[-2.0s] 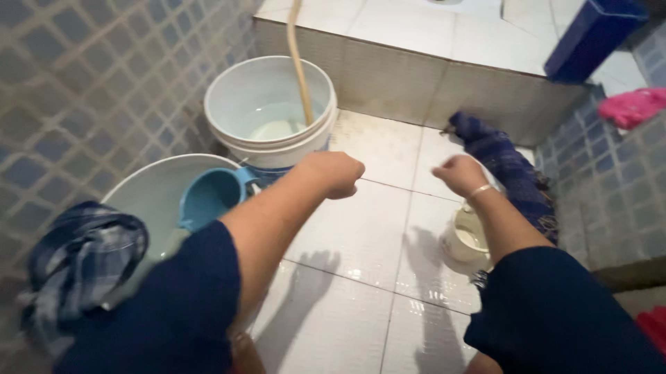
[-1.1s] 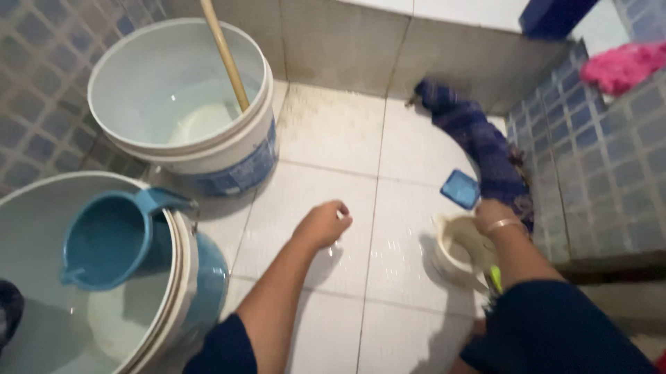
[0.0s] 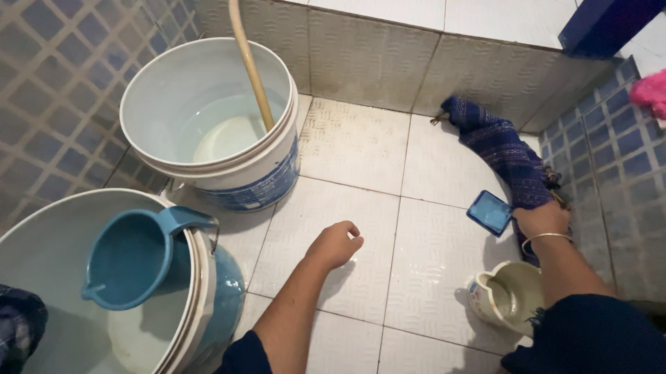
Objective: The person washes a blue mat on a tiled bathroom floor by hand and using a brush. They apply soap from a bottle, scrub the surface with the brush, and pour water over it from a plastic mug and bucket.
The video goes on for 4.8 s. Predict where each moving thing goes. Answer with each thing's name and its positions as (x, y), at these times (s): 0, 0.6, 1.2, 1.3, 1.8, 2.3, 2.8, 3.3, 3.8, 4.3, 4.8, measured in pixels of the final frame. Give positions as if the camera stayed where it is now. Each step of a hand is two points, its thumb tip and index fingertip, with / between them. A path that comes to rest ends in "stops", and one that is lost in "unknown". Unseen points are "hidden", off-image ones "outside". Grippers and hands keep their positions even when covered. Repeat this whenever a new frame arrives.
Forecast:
blue striped woven mat: (512, 161) (513, 166) (515, 160) (515, 161) (507, 162) (426, 159) (379, 205) (368, 227) (366, 215) (363, 242) (376, 252)
left hand: (360, 241)/(355, 235) (364, 238)/(358, 233) (367, 236)/(361, 231) (368, 235)/(361, 231) (367, 232)/(361, 229) (344, 194)/(344, 216) (317, 215)/(290, 203) (325, 228)/(312, 218) (324, 263)/(313, 236) (335, 284)/(321, 273) (339, 269)/(332, 265)
right hand: (516, 212)/(543, 205) (508, 225)/(536, 219) (519, 221)/(529, 227) (527, 219)/(539, 227) (523, 192)/(539, 189) (389, 179)/(374, 154) (332, 285)/(317, 276) (365, 235)/(372, 233) (373, 269)/(397, 230) (383, 282)/(396, 240) (383, 265)/(403, 242)

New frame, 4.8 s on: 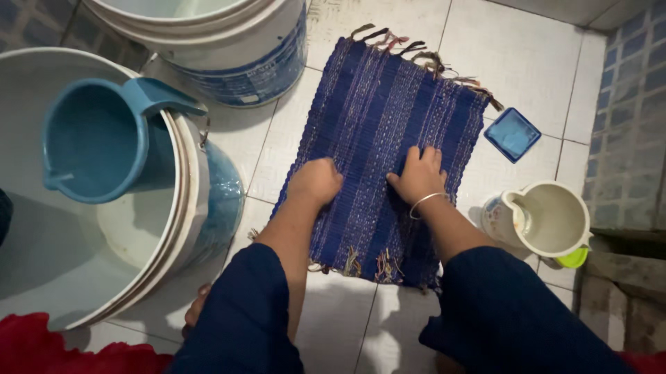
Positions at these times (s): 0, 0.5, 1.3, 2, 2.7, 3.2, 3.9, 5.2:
blue striped woven mat: (383, 161) (382, 159) (379, 161) (380, 163) (381, 167) (383, 177) (380, 174) (386, 168)
left hand: (339, 178)/(332, 173) (346, 198)/(330, 150) (349, 198)/(328, 150) (350, 199)/(329, 150) (330, 195)/(327, 159) (329, 193)/(318, 186) (322, 170)/(315, 145) (341, 189)/(329, 149)
right hand: (388, 177)/(413, 154) (387, 177)/(414, 153) (387, 176)/(414, 154) (386, 176)/(414, 153) (388, 178)/(414, 154) (394, 176)/(409, 159) (422, 137)/(440, 125) (419, 164)/(433, 145)

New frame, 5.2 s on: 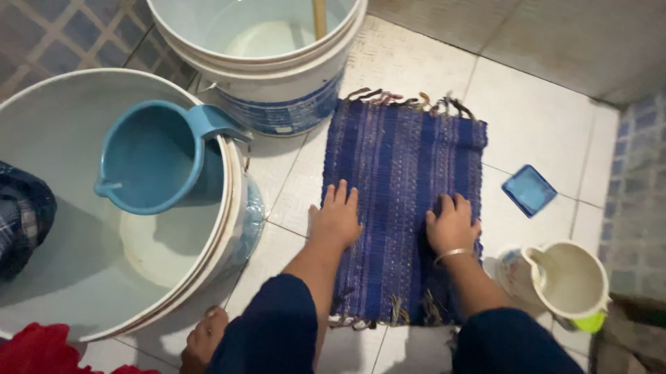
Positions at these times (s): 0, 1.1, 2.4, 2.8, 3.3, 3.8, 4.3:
cream plastic mug: (557, 280) (509, 267) (352, 220) (341, 142) outside (244, 49) (270, 74)
left hand: (361, 227)/(353, 189) (365, 287)/(347, 257) (331, 231)/(328, 214) (303, 160)/(293, 147) (285, 115)/(276, 65) (281, 119)/(268, 68) (271, 109)/(274, 81)
right hand: (433, 212)/(447, 197) (525, 277)/(541, 278) (382, 232)/(407, 232) (366, 173)/(372, 188) (306, 32)/(335, 45) (265, 50)/(298, 52) (294, 79)/(304, 79)

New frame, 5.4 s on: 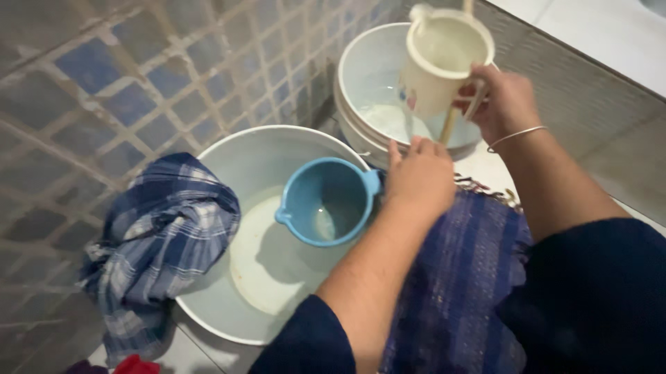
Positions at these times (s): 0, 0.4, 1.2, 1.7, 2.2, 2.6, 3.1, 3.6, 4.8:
cream plastic mug: (443, 62) (585, 178) (509, 319) (504, 317) outside (496, 345) (485, 373) (489, 325) (420, 307)
left hand: (442, 172)/(434, 147) (486, 208)/(480, 206) (450, 285)/(453, 285) outside/(526, 348) outside outside/(501, 364) outside (539, 340)/(518, 316) (471, 310)/(454, 289)
right hand: (472, 72)/(465, 82) (661, 189)/(644, 193) (552, 329)/(560, 332) (532, 323)/(526, 327) (485, 332)/(475, 334) (501, 305)/(494, 311) (478, 315)/(465, 311) (503, 275)/(485, 273) (484, 305)/(488, 303)

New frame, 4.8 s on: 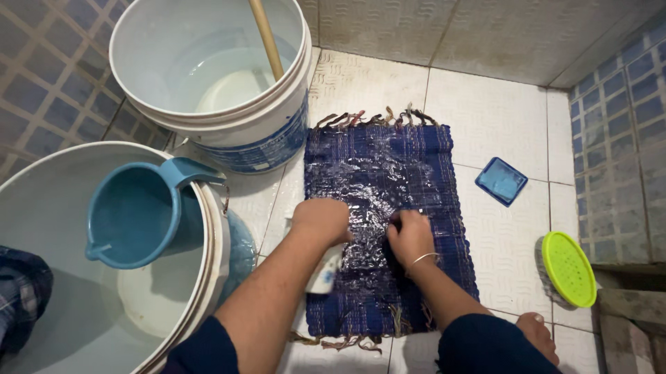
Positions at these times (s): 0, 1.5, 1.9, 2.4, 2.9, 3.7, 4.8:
cream plastic mug: (321, 260) (277, 246) (277, 246) (277, 246) (277, 246) (277, 246) (286, 238)
left hand: (351, 243)/(335, 230) (364, 266)/(368, 244) (373, 279)/(359, 243) (371, 280)/(358, 243) (371, 280)/(358, 243) (385, 239)/(361, 203) (307, 137)/(300, 119)
right hand: (391, 227)/(397, 224) (408, 264)/(427, 231) (384, 256)/(391, 221) (414, 274)/(442, 246) (413, 269)/(440, 242) (451, 211)/(469, 194) (291, 221)/(296, 208)

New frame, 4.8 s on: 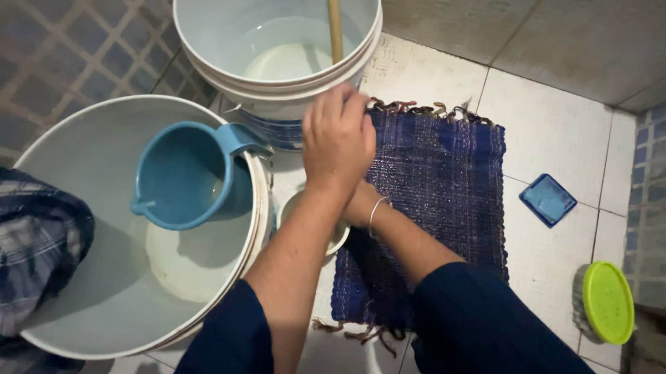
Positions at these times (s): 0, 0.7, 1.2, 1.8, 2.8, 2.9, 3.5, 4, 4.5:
cream plastic mug: (314, 221) (456, 69) (254, 42) (285, 87) (441, 13) (499, 41) (529, 171) (515, 262) (462, 310)
left hand: (366, 124)/(364, 104) (311, 97)/(311, 85) (316, 112)/(299, 71) (317, 118)/(302, 79) (345, 121)/(324, 81) (372, 132)/(354, 90) (408, 208)/(395, 184) (404, 279)/(393, 237) (400, 323)/(402, 276)
right hand: (323, 206)/(328, 193) (480, 97)/(473, 114) (272, 50)/(294, 41) (299, 92)/(317, 88) outside (564, 24)/(556, 39) (545, 156)/(556, 166) (534, 242)/(545, 256) (486, 312)/(500, 311)

